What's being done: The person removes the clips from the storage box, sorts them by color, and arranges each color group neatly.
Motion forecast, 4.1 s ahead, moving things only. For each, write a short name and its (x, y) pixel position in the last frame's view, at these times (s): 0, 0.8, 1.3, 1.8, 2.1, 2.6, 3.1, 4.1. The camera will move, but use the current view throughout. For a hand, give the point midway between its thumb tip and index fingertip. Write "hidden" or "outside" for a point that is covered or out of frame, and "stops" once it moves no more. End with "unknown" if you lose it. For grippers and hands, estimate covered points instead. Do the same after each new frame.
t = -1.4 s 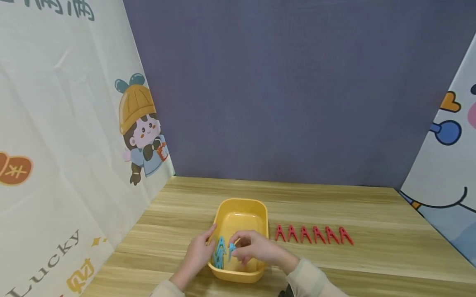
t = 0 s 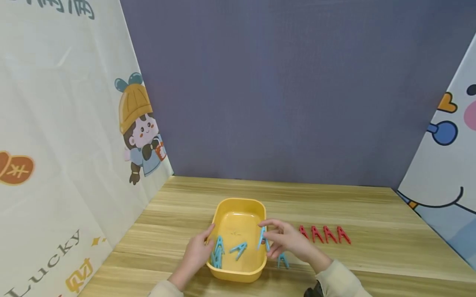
blue clothespin: (263, 238) (284, 237) (292, 240) (296, 246) (297, 251) (298, 255) stops
right hand: (264, 232) (284, 233) (291, 237) (295, 242) (295, 247) (295, 252) (296, 254) (290, 229)

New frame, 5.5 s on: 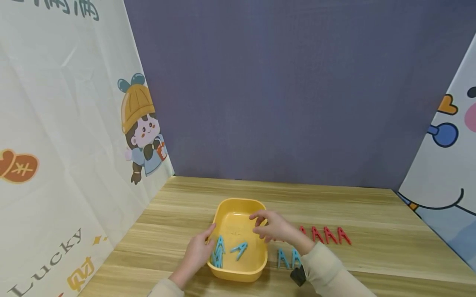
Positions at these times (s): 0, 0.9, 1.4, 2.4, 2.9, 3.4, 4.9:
blue clothespin: (240, 249) (240, 249) (235, 251) (236, 247) (235, 246) (236, 241) (265, 235)
right hand: (252, 227) (237, 247) (234, 252) (231, 258) (232, 254) (234, 247) (263, 236)

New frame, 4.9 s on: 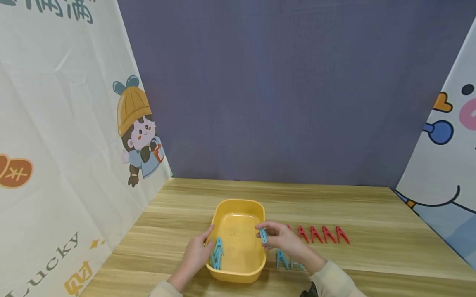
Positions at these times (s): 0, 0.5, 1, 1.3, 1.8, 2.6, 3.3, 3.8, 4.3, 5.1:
blue clothespin: (263, 236) (269, 235) (277, 237) (283, 238) (296, 241) (306, 252) (309, 257) stops
right hand: (261, 236) (267, 233) (274, 231) (281, 230) (294, 236) (304, 249) (307, 255) (306, 255) (303, 240) (271, 217)

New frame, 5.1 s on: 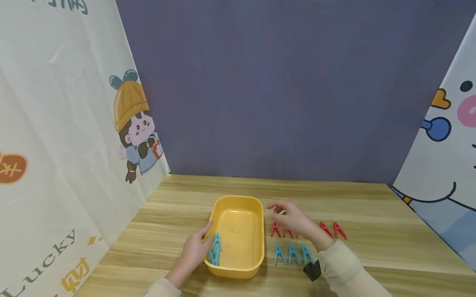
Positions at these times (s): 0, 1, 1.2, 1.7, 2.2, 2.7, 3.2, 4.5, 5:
blue clothespin: (215, 253) (215, 253) (215, 253) (215, 253) (218, 253) (219, 254) (224, 250) (241, 233) (251, 228)
right hand: (270, 213) (232, 241) (228, 246) (220, 256) (217, 260) (222, 266) (225, 261) (241, 239) (253, 230)

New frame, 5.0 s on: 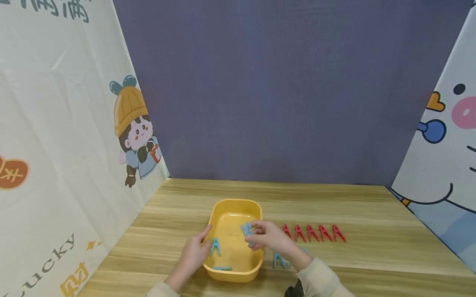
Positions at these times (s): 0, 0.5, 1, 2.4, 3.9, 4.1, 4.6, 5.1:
blue clothespin: (247, 232) (256, 226) (265, 225) (290, 227) (312, 239) (315, 241) (319, 248) (321, 253)
right hand: (249, 234) (260, 226) (268, 227) (289, 222) (313, 234) (315, 236) (319, 243) (321, 249)

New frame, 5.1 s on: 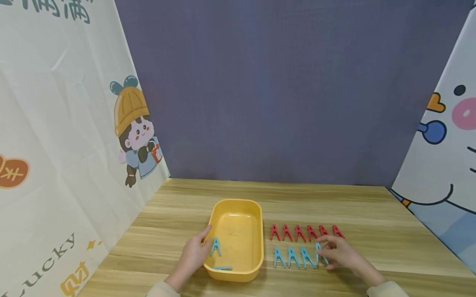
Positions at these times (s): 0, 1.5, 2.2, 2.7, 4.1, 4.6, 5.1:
right hand: (320, 250) (310, 231) (288, 213) (269, 209) (230, 249) (228, 268) (227, 273)

